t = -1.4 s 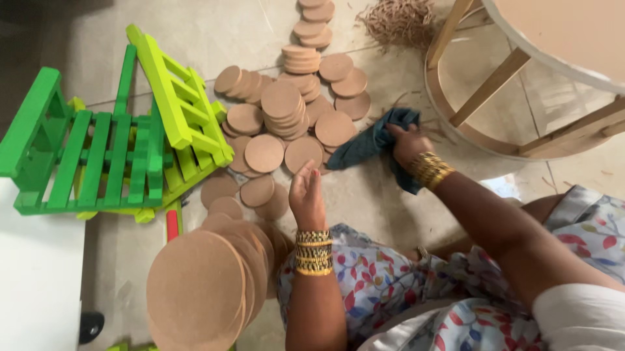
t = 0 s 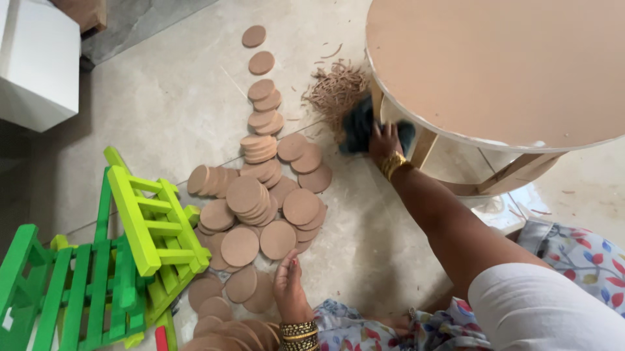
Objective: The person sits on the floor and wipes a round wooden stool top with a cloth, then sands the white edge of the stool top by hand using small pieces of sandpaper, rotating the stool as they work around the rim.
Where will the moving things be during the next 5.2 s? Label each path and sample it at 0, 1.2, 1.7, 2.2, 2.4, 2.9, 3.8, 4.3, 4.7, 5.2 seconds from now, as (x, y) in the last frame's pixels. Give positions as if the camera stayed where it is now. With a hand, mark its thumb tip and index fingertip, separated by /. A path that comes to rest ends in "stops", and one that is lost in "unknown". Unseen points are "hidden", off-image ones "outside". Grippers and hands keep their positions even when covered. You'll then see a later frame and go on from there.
dark teal cloth: (366, 127) (402, 224) outside outside outside outside (536, 85) (522, 56) outside outside
round wooden stool: (493, 83) (493, 83) (469, 64) (424, 66) (413, 73) (422, 83) (486, 74) (455, 92) (449, 101) (461, 108)
left hand: (295, 259)/(298, 249) (303, 253)/(302, 247) (454, 155)/(419, 134) (457, 138)/(431, 130) (451, 152)/(423, 147) (436, 175)/(409, 168) (460, 166)/(431, 155) (444, 171)/(427, 167) (437, 174)/(429, 169) (435, 180)/(431, 170)
right hand: (371, 138)/(370, 134) (425, 221)/(421, 220) outside outside outside outside (516, 135)/(505, 113) (511, 101)/(501, 88) (531, 33)/(529, 16) (451, 65)/(458, 51)

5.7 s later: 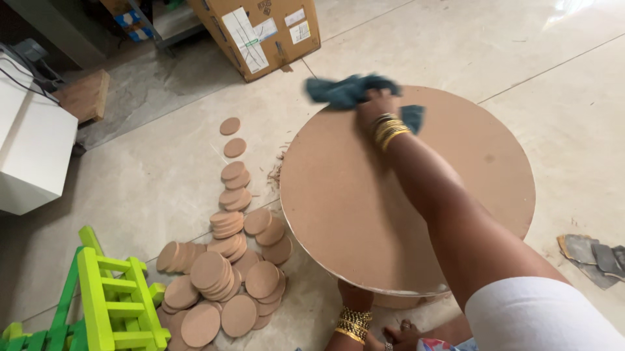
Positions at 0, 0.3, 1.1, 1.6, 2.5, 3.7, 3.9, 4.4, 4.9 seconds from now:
dark teal cloth: (361, 94) (475, 90) (333, 234) (431, 156) (405, 82) (280, 192) (302, 132) (499, 121) (378, 247)
round wooden stool: (405, 195) (399, 193) (393, 189) (394, 192) (403, 194) (407, 192) (407, 192) (395, 187) (388, 188)
right hand: (361, 115)/(363, 114) (456, 117)/(461, 112) (368, 275)/(354, 253) (415, 202)/(413, 184) (397, 108)/(403, 99) (299, 216)/(285, 205) (314, 149)/(305, 144) (484, 145)/(486, 136) (412, 303)/(394, 273)

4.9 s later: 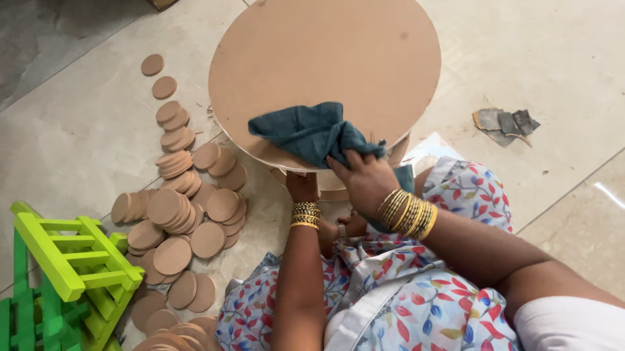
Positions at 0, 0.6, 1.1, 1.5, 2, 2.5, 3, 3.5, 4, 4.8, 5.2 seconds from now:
dark teal cloth: (317, 135) (325, 129) (333, 119) (276, 111) (211, 67) outside (342, 113) (422, 50) (375, 126) (339, 175) (323, 179)
left hand: (315, 161)/(305, 159) (314, 158)/(299, 150) (317, 158)/(302, 152) (316, 158)/(305, 153) (320, 167)/(316, 161) (321, 165)/(315, 157) (315, 160)/(303, 150) (315, 153)/(297, 147) (314, 150)/(293, 145) (299, 189)/(281, 176) (282, 217)/(272, 211)
right hand: (354, 177)/(335, 155) (360, 169)/(351, 156) (379, 148)/(366, 142) (320, 117)/(309, 109) (242, 80)/(231, 78) (378, 10)/outside (362, 169)/(359, 153) (421, 99)/(412, 78) (377, 160)/(376, 150) (336, 191)/(325, 182) (308, 198)/(306, 190)

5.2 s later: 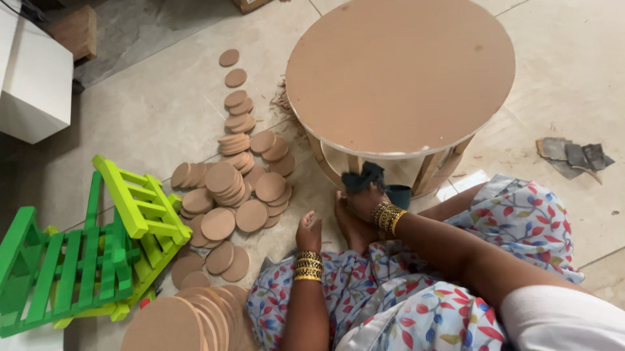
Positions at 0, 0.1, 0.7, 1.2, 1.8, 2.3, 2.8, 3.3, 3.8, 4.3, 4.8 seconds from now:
dark teal cloth: (369, 183) (380, 186) (490, 131) (443, 65) (421, 125) outside outside stops
small dark sandpaper piece: (594, 156) (594, 156) (594, 156) (594, 156) (594, 156) (594, 156) (594, 156) (581, 154) (551, 119) (531, 111) (493, 106)
left hand: (321, 214)/(312, 207) (319, 214)/(311, 207) (327, 195)/(312, 184) (369, 137)/(350, 118) (363, 142)/(349, 117) (414, 148)/(385, 113) (413, 141)/(382, 104) (416, 138)/(388, 105) (413, 140)/(390, 109) (410, 138)/(391, 114) (408, 137)/(388, 113)
right hand: (351, 201)/(349, 192) (359, 206)/(359, 201) (503, 137)/(489, 112) (420, 87)/(423, 69) (431, 134)/(425, 116) outside (565, 176)/(570, 169) (557, 153)/(563, 146) (562, 126)/(552, 120) (538, 116)/(536, 108) (490, 120)/(493, 106)

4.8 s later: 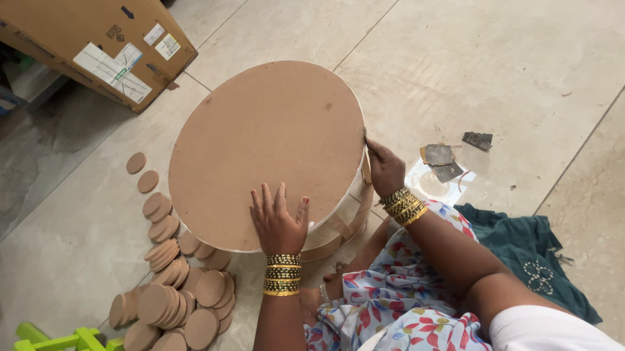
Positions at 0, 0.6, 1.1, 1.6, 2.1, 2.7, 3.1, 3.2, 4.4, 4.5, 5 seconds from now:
small dark sandpaper piece: (367, 141) (368, 167) (371, 127) (383, 131) (380, 174) (370, 183) (362, 161) (348, 189) (355, 175) (340, 198) (358, 167)
right hand: (372, 152)/(369, 140) (376, 174)/(371, 163) (376, 134)/(376, 125) (387, 148)/(385, 139) (385, 172)/(381, 163) (380, 185)/(374, 174) (366, 176)/(363, 163) (356, 206)/(351, 194) (362, 187)/(360, 175) (351, 212)/(346, 200) (365, 180)/(364, 166)

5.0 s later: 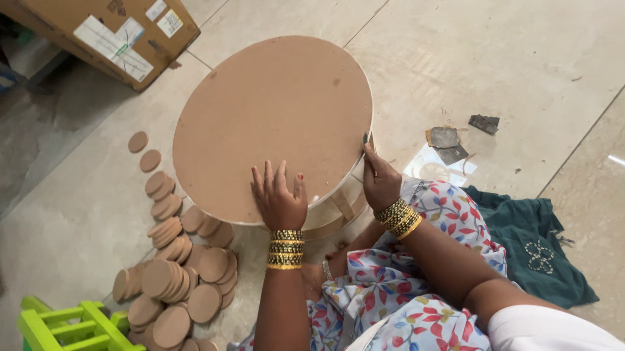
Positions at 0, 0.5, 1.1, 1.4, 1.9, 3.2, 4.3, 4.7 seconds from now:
small dark sandpaper piece: (365, 141) (362, 123) (363, 131) (372, 99) (381, 109) (372, 129) (334, 183) (336, 165)
left hand: (300, 176)/(282, 162) (305, 175)/(289, 160) (305, 177)/(295, 161) (305, 174)/(295, 159) (304, 174)/(295, 158) (295, 173)/(288, 152) (276, 168)/(271, 152) (268, 167)/(269, 150)
right hand: (370, 159)/(370, 144) (367, 140)/(365, 126) (368, 143)/(365, 132) (378, 105)/(375, 97) (385, 119)/(380, 112) (376, 143)/(374, 134) (348, 187)/(343, 177) (336, 184)/(334, 171)

